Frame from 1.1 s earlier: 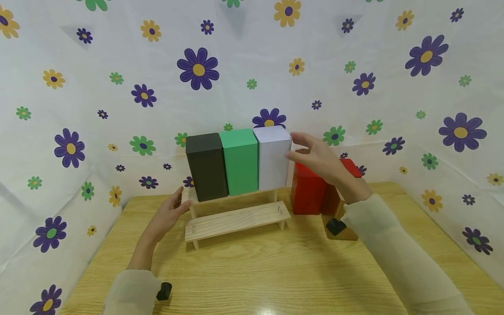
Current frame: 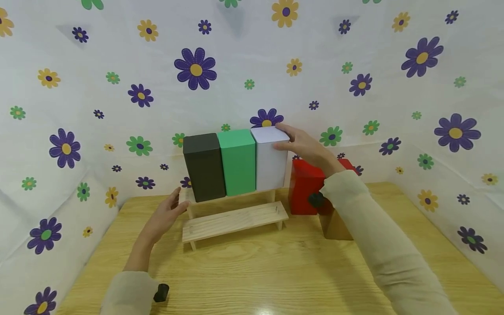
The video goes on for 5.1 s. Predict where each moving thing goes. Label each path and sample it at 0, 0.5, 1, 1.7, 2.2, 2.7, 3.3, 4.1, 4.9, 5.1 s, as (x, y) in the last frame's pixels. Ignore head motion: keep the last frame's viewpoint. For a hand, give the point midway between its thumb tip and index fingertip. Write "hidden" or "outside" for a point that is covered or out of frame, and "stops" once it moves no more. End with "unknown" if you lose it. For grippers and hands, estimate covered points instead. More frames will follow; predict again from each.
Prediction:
white rectangular tin: (270, 158) (275, 160) (286, 170) (300, 178) (311, 184) (313, 193) (312, 203) (317, 208) stops
right hand: (277, 136) (281, 138) (294, 146) (311, 154) (323, 160) (321, 170) (318, 183) (321, 191) stops

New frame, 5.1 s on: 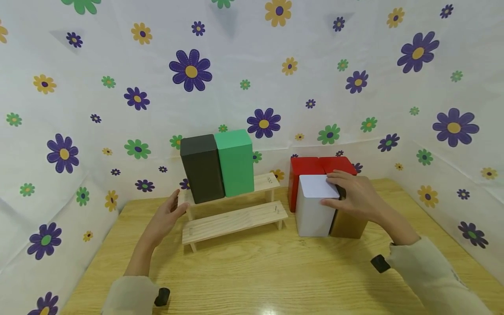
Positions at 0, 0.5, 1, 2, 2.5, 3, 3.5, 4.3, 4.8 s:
white rectangular tin: (317, 206) (314, 205) (305, 206) stops
right hand: (324, 191) (321, 189) (305, 183) (285, 169) (284, 167) (278, 160) (264, 150) (246, 138) (243, 137)

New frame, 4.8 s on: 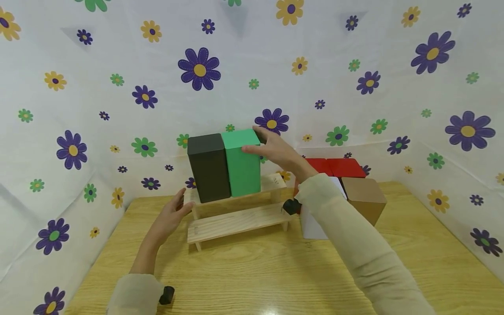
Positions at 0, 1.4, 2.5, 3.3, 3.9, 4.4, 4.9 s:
green rectangular tin: (243, 163) (281, 220) (336, 228) (367, 228) (373, 232) (379, 244) (374, 245)
right hand: (251, 138) (292, 188) (346, 200) (377, 199) (385, 207) (391, 217) (390, 221)

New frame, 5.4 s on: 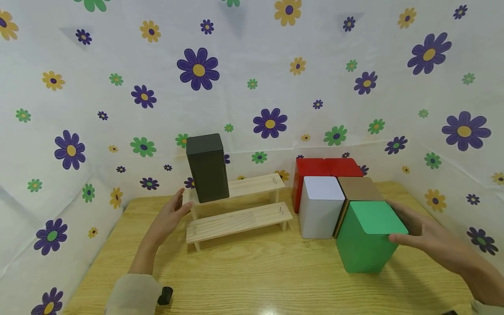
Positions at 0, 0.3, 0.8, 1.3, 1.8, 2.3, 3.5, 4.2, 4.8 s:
right hand: (383, 213) (383, 213) (388, 193) (343, 187) (300, 185) (276, 175) (249, 156) (229, 149) (217, 141)

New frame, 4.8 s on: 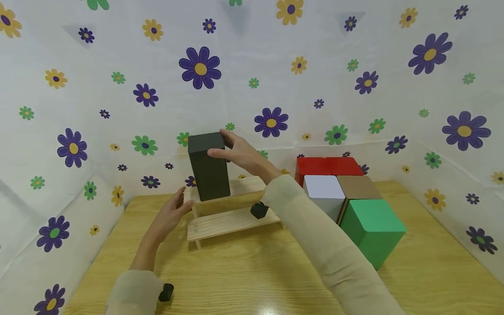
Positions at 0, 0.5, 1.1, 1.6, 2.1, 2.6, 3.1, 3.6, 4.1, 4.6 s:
black rectangular tin: (209, 166) (216, 170) (237, 182) (259, 199) (287, 218) (305, 232) (309, 235) (313, 238) (316, 242) (320, 239)
right hand: (219, 140) (225, 144) (246, 156) (267, 172) (293, 192) (311, 209) (314, 214) (315, 216) (319, 222) (328, 223)

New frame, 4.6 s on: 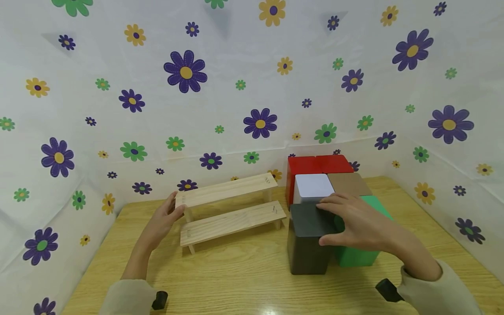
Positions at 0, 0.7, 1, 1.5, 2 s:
black rectangular tin: (310, 238) (323, 234) stops
right hand: (318, 222) (329, 218) (330, 218) (332, 217) (340, 202)

